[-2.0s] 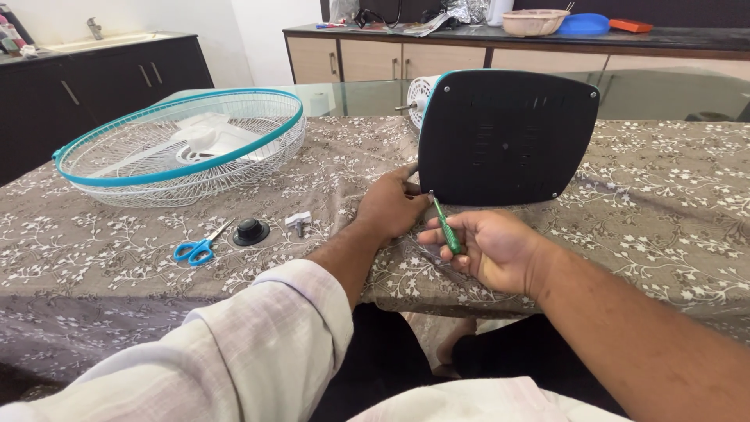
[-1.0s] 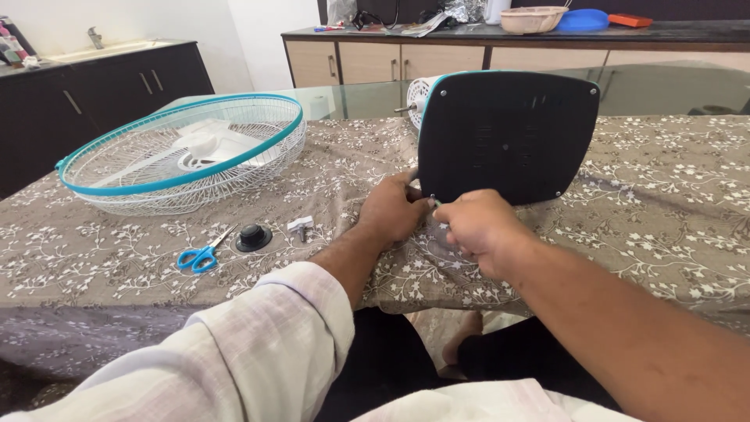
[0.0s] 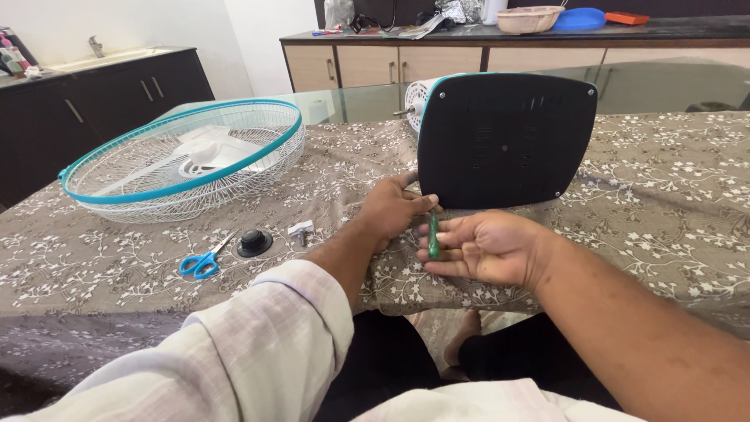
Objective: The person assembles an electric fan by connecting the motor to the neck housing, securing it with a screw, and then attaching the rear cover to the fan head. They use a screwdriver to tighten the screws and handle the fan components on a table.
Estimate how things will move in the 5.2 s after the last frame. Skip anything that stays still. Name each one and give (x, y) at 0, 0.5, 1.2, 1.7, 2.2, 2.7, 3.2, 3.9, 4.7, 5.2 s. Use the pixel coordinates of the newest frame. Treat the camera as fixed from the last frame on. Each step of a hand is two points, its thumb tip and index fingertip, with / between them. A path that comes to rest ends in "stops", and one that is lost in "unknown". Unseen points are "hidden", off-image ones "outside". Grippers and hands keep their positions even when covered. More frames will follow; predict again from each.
green screwdriver: (434, 233) (433, 224) (435, 235) (437, 233) (439, 234) (436, 234) (430, 235) (439, 229) (571, 175) (568, 176)
left hand: (434, 199)/(427, 174) (436, 196)/(434, 179) (432, 206)/(426, 173) (436, 198)/(428, 176) (436, 201)/(419, 178) (434, 202)/(422, 178) (426, 201)/(424, 178) (426, 192)/(426, 176) (428, 201)/(426, 198) (436, 201)/(418, 204)
right hand: (441, 231)/(422, 233) (432, 219)/(428, 226) (433, 227)/(419, 233) (432, 220)/(420, 229) (443, 222)/(423, 227) (434, 210)/(425, 226) (426, 216)/(427, 223) (438, 223)/(433, 224) (554, 198)/(574, 178) (553, 202)/(572, 183)

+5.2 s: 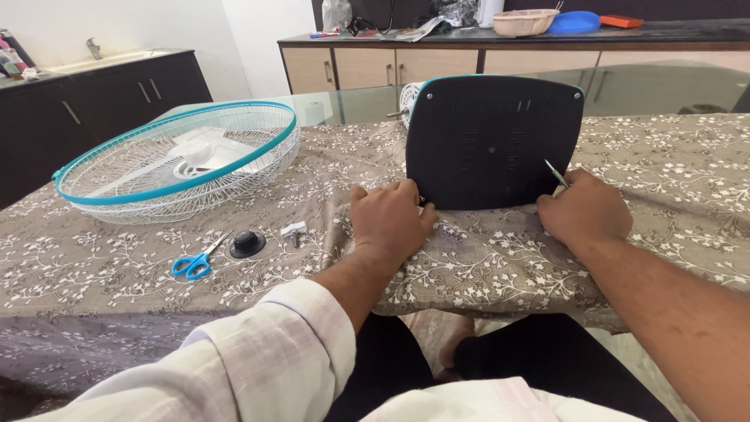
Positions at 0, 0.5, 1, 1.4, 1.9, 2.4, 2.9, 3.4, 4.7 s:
green screwdriver: (559, 177) (557, 175) (553, 178) (554, 179) (556, 179) (573, 165) (503, 114) (431, 154) (428, 135)
small silver screw: (429, 96) (429, 96) (429, 96) (429, 96) (429, 96) (429, 96) (429, 96) hidden (403, 106)
left hand: (428, 203)/(410, 205) (422, 195)/(414, 208) (420, 202)/(406, 210) (408, 190)/(404, 200) (366, 213)/(349, 209) (427, 156)/(384, 94) (436, 148)/(419, 64) (424, 148)/(414, 84) (428, 158)/(408, 93)
right hand: (544, 203)/(563, 184) (543, 200)/(565, 181) (541, 202)/(562, 181) (542, 202)/(564, 181) (543, 204)/(565, 186) (569, 183)/(594, 161) (504, 131)/(488, 134) (425, 139)/(419, 143) (431, 122)/(414, 133)

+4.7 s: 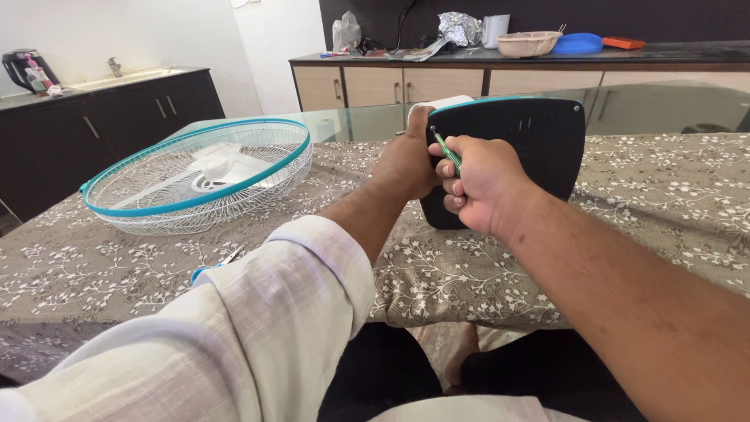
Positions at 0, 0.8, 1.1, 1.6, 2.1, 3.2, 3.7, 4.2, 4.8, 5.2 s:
green screwdriver: (449, 154) (444, 141) (447, 141) (451, 169) (444, 164) (458, 155) (450, 146) (456, 152) (454, 156) (465, 156)
small silver screw: (432, 128) (433, 125) (436, 128) hidden hidden hidden hidden hidden (447, 119) (446, 117)
left hand: (446, 175)/(428, 112) (443, 176)/(423, 109) (429, 149)/(430, 112) (445, 129)/(444, 131) (438, 126)/(434, 116) (446, 123)/(436, 112) (438, 125)/(429, 107) (443, 122)/(431, 106) (446, 128)/(432, 107) (438, 128)/(425, 112)
right hand: (452, 141)/(436, 151) (449, 162)/(453, 157) (445, 153)/(451, 155) (436, 147)/(445, 166) (448, 159)/(437, 161) (460, 132)/(453, 144) (467, 140)/(453, 144) (457, 132)/(450, 142) (455, 139)/(453, 139) (460, 167)/(456, 168)

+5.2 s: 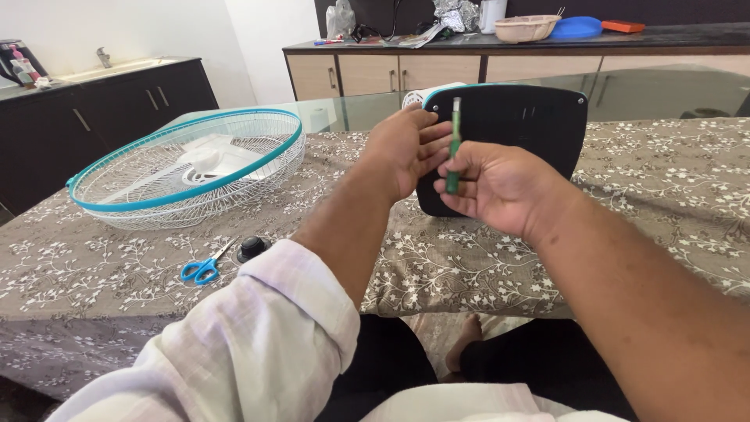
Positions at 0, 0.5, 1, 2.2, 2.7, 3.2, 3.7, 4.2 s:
green screwdriver: (455, 147) (498, 73) (462, 98) (452, 107) (454, 110) stops
small silver screw: (435, 108) (435, 108) hidden hidden hidden hidden hidden (410, 133)
left hand: (428, 118)/(416, 101) (440, 115)/(434, 96) (430, 113)/(420, 107) (426, 107)/(422, 118) (429, 119)/(419, 106) (429, 114)/(421, 123) (423, 111)/(426, 128) (426, 124)/(428, 102)
right hand: (449, 159)/(446, 159) (492, 125)/(505, 69) (467, 149)/(470, 92) (468, 159)/(469, 124) stops

